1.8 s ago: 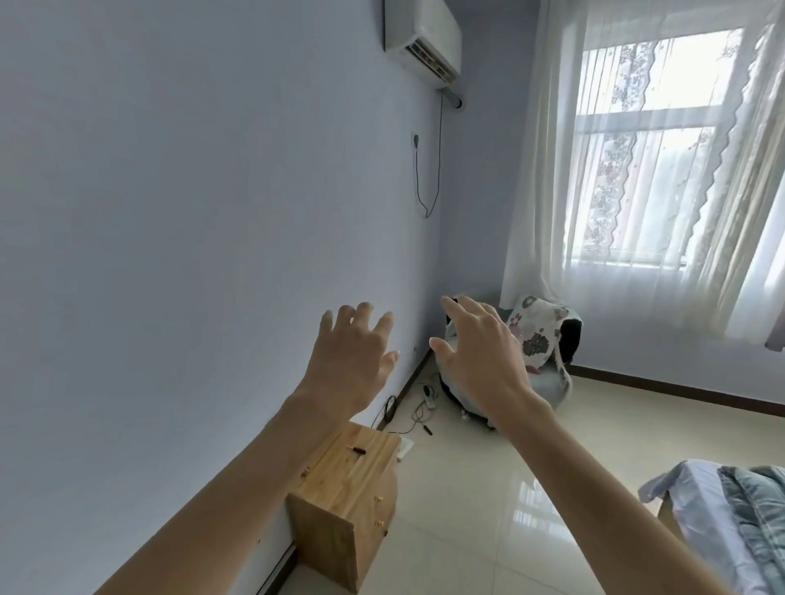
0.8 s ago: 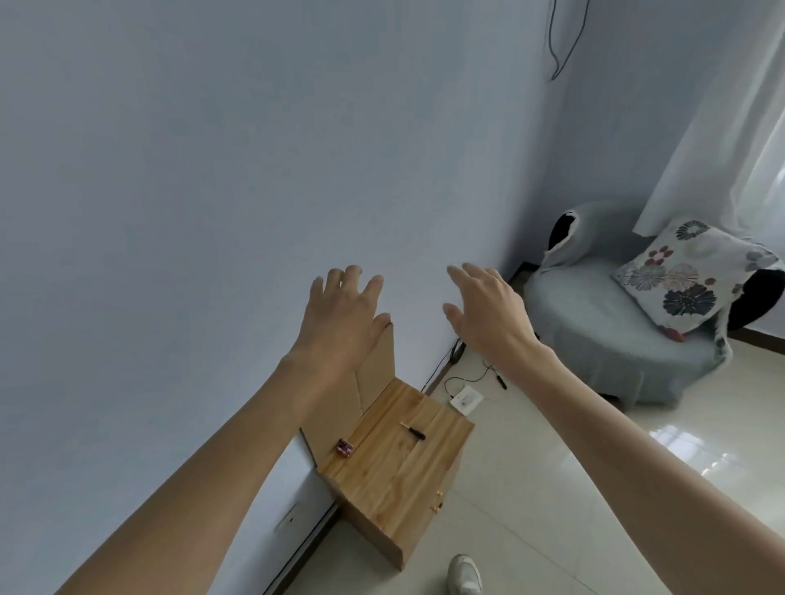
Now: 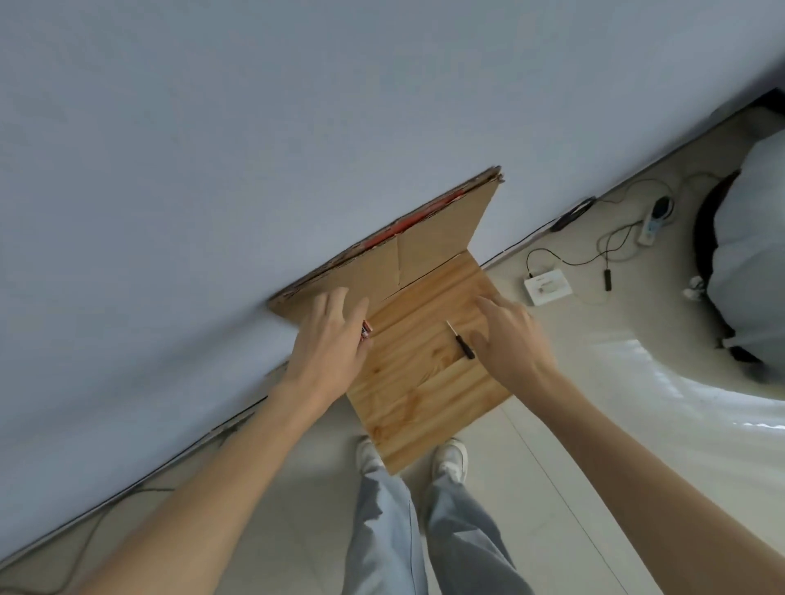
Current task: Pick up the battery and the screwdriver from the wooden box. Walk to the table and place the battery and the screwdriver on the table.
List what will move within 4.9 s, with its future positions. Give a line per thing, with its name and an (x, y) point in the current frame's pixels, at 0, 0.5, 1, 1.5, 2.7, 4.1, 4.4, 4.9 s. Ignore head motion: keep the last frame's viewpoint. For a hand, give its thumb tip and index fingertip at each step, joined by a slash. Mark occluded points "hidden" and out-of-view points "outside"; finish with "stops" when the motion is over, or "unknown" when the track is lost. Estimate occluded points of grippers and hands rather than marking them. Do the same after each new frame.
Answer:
red battery pack: (367, 328) (367, 328) (363, 327) (366, 328) (383, 317) hidden hidden hidden
left hand: (368, 336)/(363, 301) (371, 345)/(367, 318) (370, 344)/(372, 320) (376, 345)/(377, 325) (391, 333)/(395, 318) unknown
right hand: (477, 332)/(481, 311) (458, 349)/(456, 341) (458, 353)/(456, 330) (458, 352)/(455, 332) (467, 347)/(458, 321) unknown

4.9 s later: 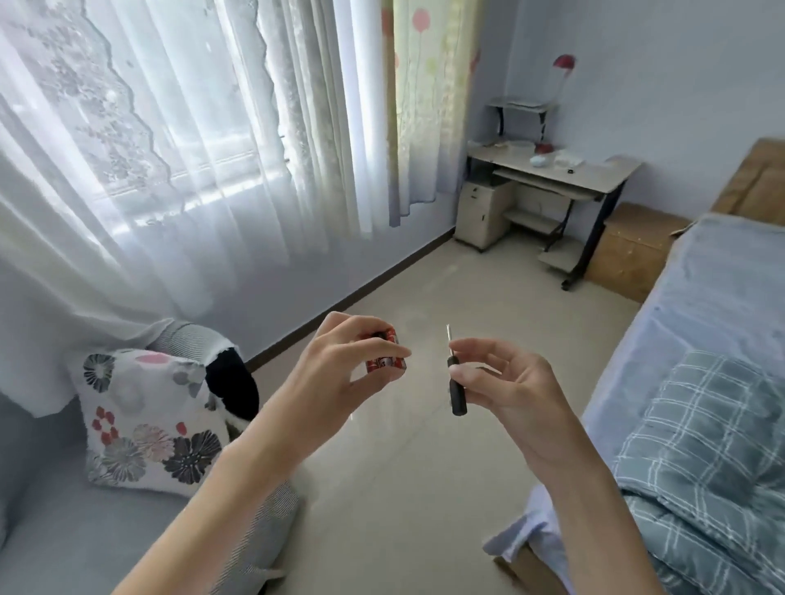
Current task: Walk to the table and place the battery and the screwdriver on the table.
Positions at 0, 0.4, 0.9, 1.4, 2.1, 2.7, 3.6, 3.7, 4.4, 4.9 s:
red battery pack: (385, 351) (449, 241) (502, 155) (534, 125) (575, 95) (575, 87) (584, 122) (582, 130) (572, 160) (572, 156)
small black screwdriver: (455, 378) (498, 267) (544, 191) (565, 153) (604, 114) (601, 106) (598, 138) (595, 147) (586, 175) (587, 173)
left hand: (399, 373)/(409, 358) (454, 254)/(464, 247) (507, 162)/(512, 161) (535, 131)/(542, 129) (577, 101)/(583, 98) (576, 92)/(580, 89) (583, 125)/(587, 123) (582, 132)/(585, 131) (571, 162)/(574, 163) (558, 149)/(561, 148)
right hand: (457, 371)/(453, 350) (499, 261)/(499, 251) (547, 188)/(547, 180) (567, 150)/(568, 144) (605, 113)/(605, 108) (602, 105)/(603, 101) (599, 139)/(600, 135) (596, 147)/(597, 144) (586, 176)/(587, 172) (586, 173)/(586, 172)

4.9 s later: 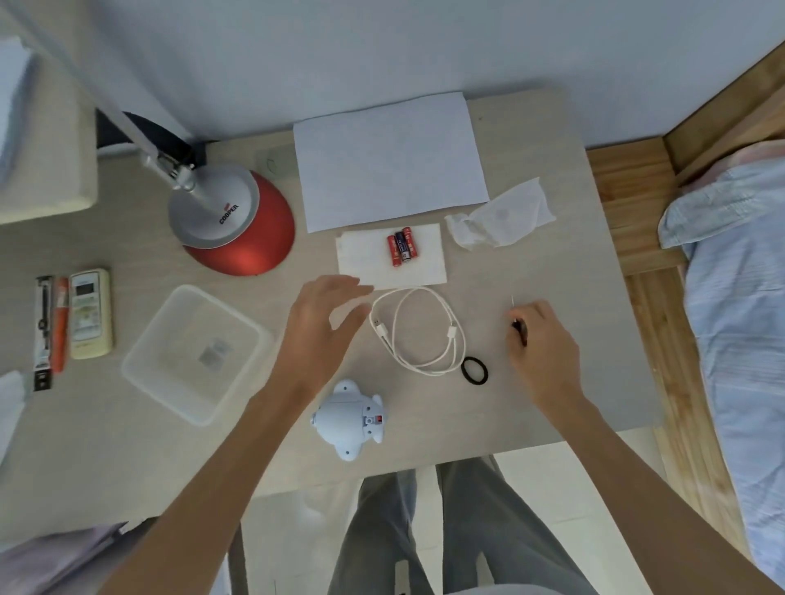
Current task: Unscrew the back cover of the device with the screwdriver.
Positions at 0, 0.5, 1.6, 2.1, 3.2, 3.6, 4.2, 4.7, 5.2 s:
small black screwdriver: (519, 326) (528, 362) (400, 416) hidden (389, 420) hidden hidden hidden (528, 331)
pale blue bear-shaped device: (348, 420) (351, 415) (366, 411) stops
pale blue battery cover: (342, 420) (345, 417) (359, 414) stops
left hand: (365, 306)/(369, 289) (368, 444)/(356, 390) (384, 436)/(372, 384) (387, 436)/(373, 380) (388, 437)/(375, 381) (387, 437)/(376, 380) (387, 439)/(374, 382) (387, 438)/(374, 382) (383, 437)/(373, 389)
right hand: (518, 331)/(512, 322) (529, 360)/(519, 344) (402, 418)/(380, 405) (400, 433)/(417, 442) (392, 411)/(397, 398) (395, 402)/(409, 411) (380, 406)/(407, 404) (384, 401)/(408, 403) (524, 325)/(531, 322)

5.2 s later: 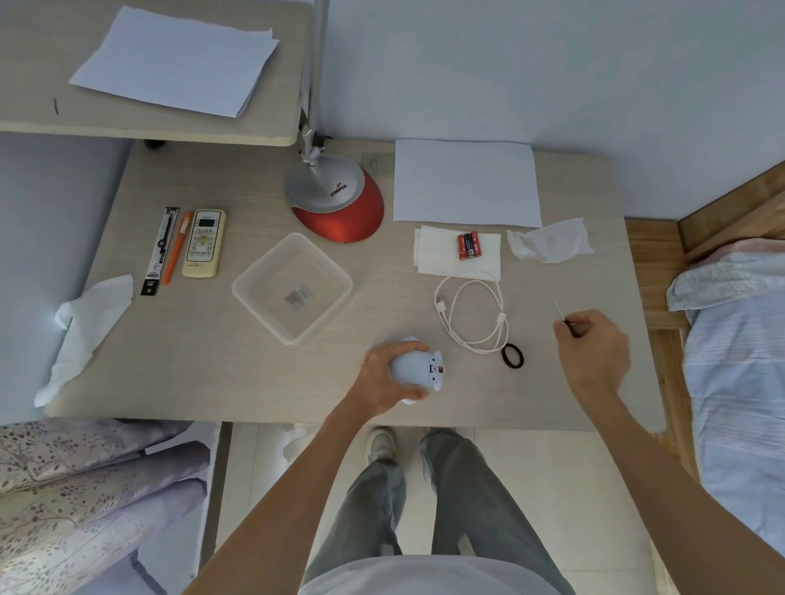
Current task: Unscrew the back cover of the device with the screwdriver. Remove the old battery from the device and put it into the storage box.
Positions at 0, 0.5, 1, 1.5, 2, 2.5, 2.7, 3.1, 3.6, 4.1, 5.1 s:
small black screwdriver: (568, 324) (557, 336) (561, 342) stops
pale blue battery cover: (412, 368) (411, 369) (411, 369) (412, 368) (409, 371) (411, 374) (415, 376) (416, 379) (420, 372) (328, 387) (312, 379)
left hand: (428, 395)/(425, 353) (428, 394)/(424, 351) (430, 393)/(426, 351) (429, 394)/(424, 351) (376, 384)/(383, 340) (384, 400)/(427, 357) (383, 398)/(430, 360) (389, 393)/(433, 364) (404, 382)/(430, 365) (320, 409)/(336, 387) (382, 377)/(374, 338)
right hand: (563, 321)/(569, 321) (549, 332)/(557, 334) (463, 382)/(463, 345) (418, 394)/(429, 360) (426, 396)/(430, 362) (425, 394)/(427, 363) (425, 395)/(428, 364) (424, 394)/(426, 362) (427, 391)/(426, 365) stops

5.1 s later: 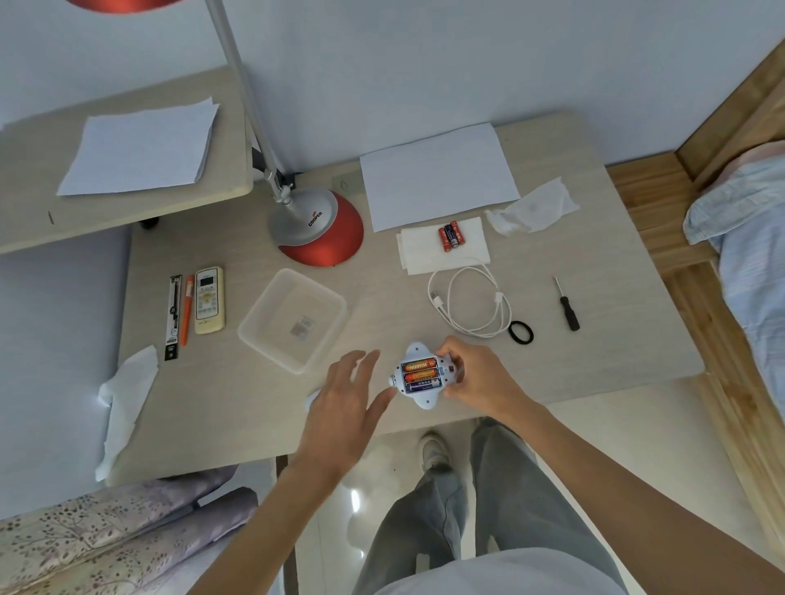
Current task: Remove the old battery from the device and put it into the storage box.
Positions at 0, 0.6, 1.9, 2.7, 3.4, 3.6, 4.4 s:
orange AA battery: (420, 364) (419, 364) hidden (417, 365) (429, 360) (422, 366) (409, 347)
left hand: (390, 384)/(375, 348) (432, 401)/(430, 365) (403, 401)/(433, 355) (421, 369)/(419, 354) (428, 359)/(431, 354) (432, 367)/(430, 353) (414, 346)/(417, 338)

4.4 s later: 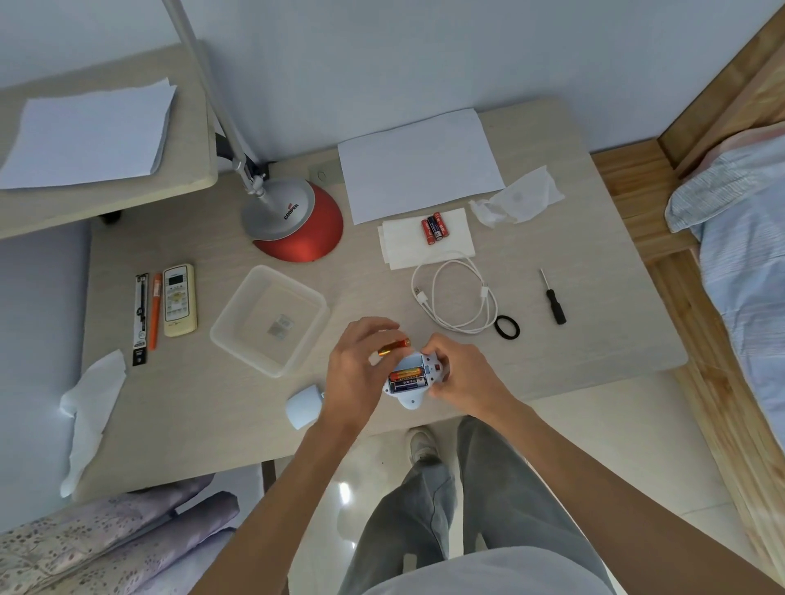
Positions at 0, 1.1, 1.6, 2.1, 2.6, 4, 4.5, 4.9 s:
orange AA battery: (392, 347) (286, 329) stops
left hand: (398, 346)/(401, 338) (294, 319)/(288, 306) (410, 403)/(402, 358) (417, 400)/(401, 353) (419, 399)/(401, 351) (419, 404)/(407, 349) (420, 400)/(404, 351) (409, 395)/(394, 351)
right hand: (429, 387)/(427, 360) (429, 388)/(428, 362) (428, 386)/(428, 362) (426, 387)/(427, 362) (440, 382)/(406, 349) (443, 384)/(400, 367) (429, 393)/(421, 354) (425, 395)/(423, 360)

